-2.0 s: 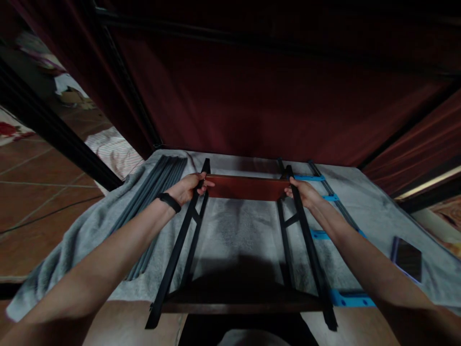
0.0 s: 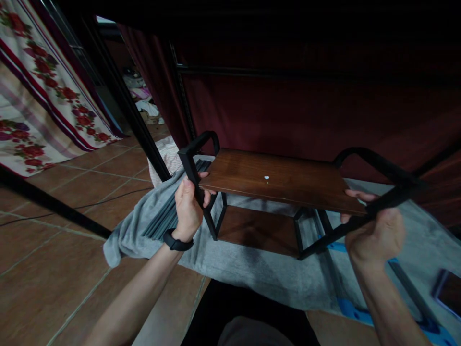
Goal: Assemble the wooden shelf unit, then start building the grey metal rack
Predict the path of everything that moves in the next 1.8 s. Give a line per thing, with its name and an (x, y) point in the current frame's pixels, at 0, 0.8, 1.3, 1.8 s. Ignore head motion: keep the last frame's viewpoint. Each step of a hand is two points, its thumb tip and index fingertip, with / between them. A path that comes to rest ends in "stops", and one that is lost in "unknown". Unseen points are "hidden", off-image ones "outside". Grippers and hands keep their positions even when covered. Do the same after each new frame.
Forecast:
left hand: (188, 174)/(206, 172) (188, 185)/(192, 187) (188, 186)/(187, 190) (190, 186)/(186, 184)
right hand: (393, 204)/(362, 197) (386, 219)/(382, 218) (380, 220)/(370, 217) (377, 215)/(367, 218)

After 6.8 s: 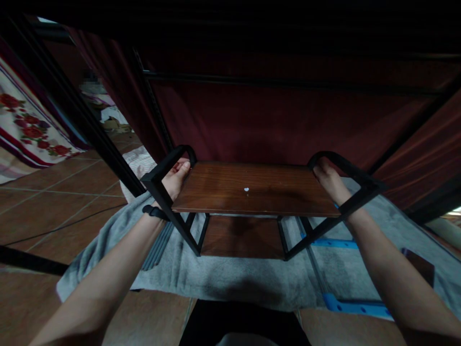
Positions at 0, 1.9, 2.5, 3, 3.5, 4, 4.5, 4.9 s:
left hand: (191, 163)/(189, 165) (191, 163)/(188, 165) (190, 163)/(186, 166) (190, 161)/(188, 163) (158, 208)/(161, 200) (162, 206)/(158, 204) (161, 206)/(156, 203) (162, 204)/(160, 203)

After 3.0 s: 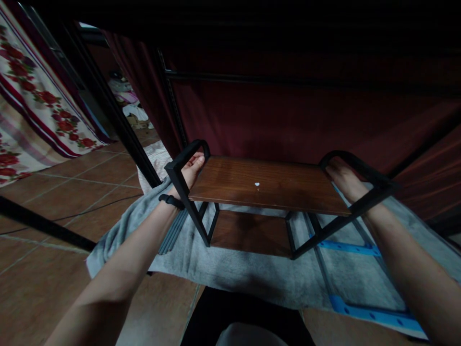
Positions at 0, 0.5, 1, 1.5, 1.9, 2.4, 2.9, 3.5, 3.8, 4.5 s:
left hand: (207, 156)/(205, 157) (180, 195)/(183, 188) (183, 193)/(180, 191) (183, 192)/(179, 190) (184, 192)/(182, 191) (188, 193)/(183, 194) (185, 193)/(181, 194) (180, 198)/(179, 195) (181, 198)/(180, 194) (183, 198)/(185, 196)

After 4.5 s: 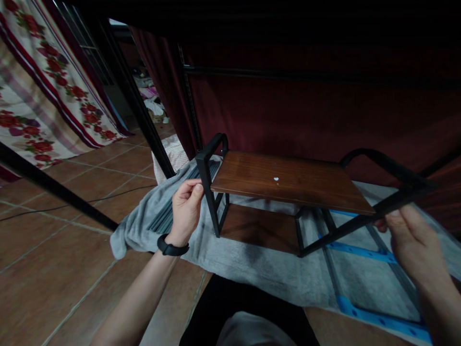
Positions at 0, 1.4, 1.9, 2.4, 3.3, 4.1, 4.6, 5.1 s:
left hand: (201, 186)/(202, 185) (202, 193)/(205, 186) (202, 196)/(201, 184) (208, 207)/(211, 195) (215, 235)/(217, 234) (221, 232)/(215, 236) unknown
right hand: (387, 211)/(380, 222) (385, 212)/(379, 223) (383, 215)/(370, 223) unknown

